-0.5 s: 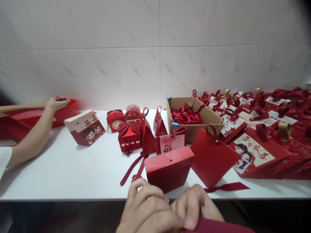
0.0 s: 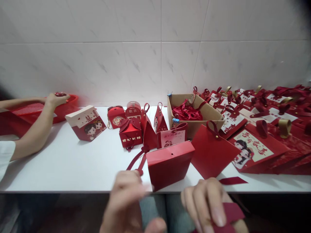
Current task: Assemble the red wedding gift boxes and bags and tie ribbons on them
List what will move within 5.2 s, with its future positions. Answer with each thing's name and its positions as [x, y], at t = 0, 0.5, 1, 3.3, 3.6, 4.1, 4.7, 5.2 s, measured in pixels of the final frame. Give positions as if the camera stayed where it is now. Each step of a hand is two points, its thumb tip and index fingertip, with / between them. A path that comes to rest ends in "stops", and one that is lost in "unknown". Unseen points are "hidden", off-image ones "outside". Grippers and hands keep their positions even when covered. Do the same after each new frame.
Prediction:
red gift box with slot window: [170, 166] [171, 166] [172, 170] [159, 195] [160, 195] [162, 188] [160, 188] [164, 185]
dark red handle strap: [226, 215] [211, 187] [201, 193] [139, 199] [150, 212] [159, 223] outside outside
left hand: [161, 214]/[148, 187] [162, 163]/[145, 144] [163, 168]/[163, 167] [140, 222]/[149, 212] [142, 209]/[145, 202] [157, 208]/[157, 204] [161, 222]/[163, 223] [157, 212]/[166, 220]
right hand: [221, 232]/[216, 231] [186, 176]/[190, 176] [174, 172]/[176, 172] [170, 218]/[175, 226] [172, 219]/[175, 229] [171, 216]/[176, 228] [172, 216]/[175, 224] [176, 207]/[180, 215]

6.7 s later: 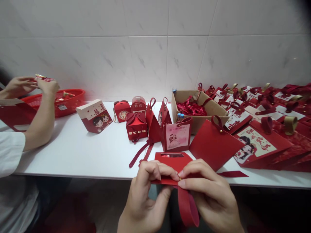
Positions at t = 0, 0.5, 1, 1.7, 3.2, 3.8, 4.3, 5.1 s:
red gift box with slot window: [174, 165] [175, 165] [176, 166] [176, 166] [181, 152] stops
dark red handle strap: [188, 207] [189, 208] [191, 204] [192, 206] [188, 135] stops
dark red handle strap: [138, 154] [138, 154] [138, 154] [138, 154] [134, 154] [172, 210] [185, 182] [183, 173]
left hand: [167, 184]/[162, 184] [167, 185]/[165, 181] [167, 183]/[170, 174] [166, 180]/[168, 167] [145, 165]/[142, 164] [156, 179]/[152, 185] [159, 178]/[157, 178] [165, 177]/[167, 177]
right hand: [186, 184]/[177, 187] [187, 183]/[179, 188] [189, 184]/[182, 181] [186, 181]/[180, 185] [172, 178]/[173, 168] [158, 187]/[157, 185] [161, 180]/[161, 178] [168, 180]/[168, 178]

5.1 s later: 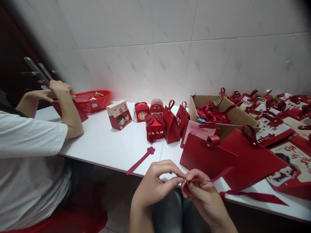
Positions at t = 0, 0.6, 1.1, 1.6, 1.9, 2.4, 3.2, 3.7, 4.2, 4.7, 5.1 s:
cream and red cartoon couple gift box: [119, 115] [119, 115] [119, 115] [140, 140] [168, 159] [169, 167] [168, 168] [168, 168] [168, 166] [166, 164] [160, 164]
dark red handle strap: [207, 180] [209, 193] [198, 191] [184, 189] [194, 177] [192, 189] [181, 183] [179, 183] [181, 183] [182, 188] [173, 184]
left hand: [184, 180]/[187, 181] [142, 135]/[133, 124] [117, 109]/[105, 101] [129, 125]/[108, 110] [158, 146]/[154, 136] [158, 160]/[159, 157] [158, 159]/[156, 158] [157, 161]/[156, 160] [157, 163]/[156, 164] [164, 181]/[154, 168] [167, 189]/[166, 190]

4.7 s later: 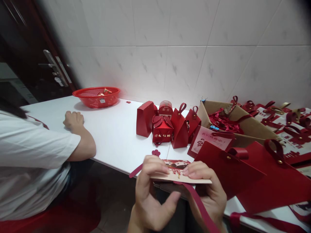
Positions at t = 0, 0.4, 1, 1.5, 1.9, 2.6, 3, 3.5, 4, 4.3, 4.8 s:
cream and red cartoon couple gift box: [178, 172] [172, 171] [170, 176] [173, 177] [174, 176] [174, 173] [174, 173] [174, 173] [175, 175] [176, 175] [176, 172]
dark red handle strap: [199, 205] [189, 198] [154, 178] [164, 192] [165, 191] [168, 198] [171, 200] [169, 205] [174, 217] [176, 209] [186, 211]
left hand: [178, 193]/[167, 176] [180, 203]/[181, 206] [160, 178]/[159, 170] [154, 182]/[160, 177] [158, 182]/[157, 169] [164, 181]/[154, 165] [165, 183]/[152, 166] [163, 187]/[157, 185] [160, 204]/[156, 186] [159, 200]/[167, 198] [164, 194]/[170, 195]
right hand: [184, 182]/[191, 181] [179, 191]/[180, 191] [174, 192]/[174, 200] [173, 193]/[174, 203] [175, 193]/[176, 201] [177, 193]/[178, 200] [179, 194]/[179, 201] [178, 193]/[179, 199] [180, 194]/[182, 201] [180, 191]/[185, 198] [188, 195]/[176, 190]

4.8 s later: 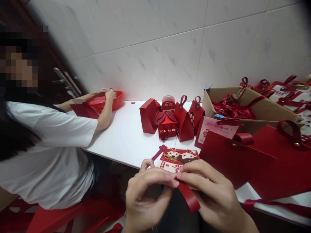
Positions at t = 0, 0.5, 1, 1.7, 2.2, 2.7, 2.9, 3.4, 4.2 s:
cream and red cartoon couple gift box: [178, 163] [178, 163] [178, 165] [176, 172] [171, 186] [180, 173] [177, 157] [173, 146] [173, 146]
dark red handle strap: [189, 197] [191, 195] [196, 200] [196, 201] [193, 216] [205, 172] [185, 141] [173, 132] [173, 132]
dark red strap with flower-shaped end: [156, 155] [156, 155] [156, 155] [156, 155] [156, 155] [160, 149] [161, 148] [145, 179] [169, 193]
left hand: [169, 183]/[172, 183] [171, 183]/[174, 182] [172, 187]/[176, 186] [174, 188]/[171, 180] [162, 193]/[150, 163] [160, 150]/[163, 147] [161, 147]/[164, 149] [147, 158]/[149, 159] [168, 187]/[171, 191]
right hand: [191, 183]/[178, 179] [192, 181]/[179, 177] [191, 185]/[177, 183] [194, 185]/[180, 186] [192, 201]/[176, 196] [196, 171]/[192, 167] [185, 143]/[179, 143] [173, 172]/[165, 159] [167, 195]/[170, 193]

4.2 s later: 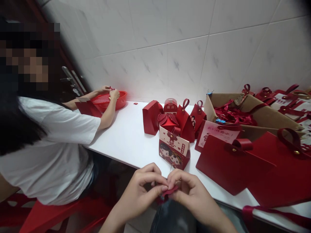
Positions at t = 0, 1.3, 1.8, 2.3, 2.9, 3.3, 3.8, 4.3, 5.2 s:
dark red strap with flower-shaped end: [168, 193] [195, 208] hidden hidden outside outside outside [187, 226] [160, 202]
red gift box with slot window: [151, 118] [151, 118] [165, 144] [192, 193] [196, 206] [205, 209] [204, 220] [209, 208] [191, 206]
left hand: [167, 187]/[170, 192] [152, 114]/[140, 103] unknown
right hand: [167, 195]/[170, 193] [196, 201]/[189, 195] outside unknown

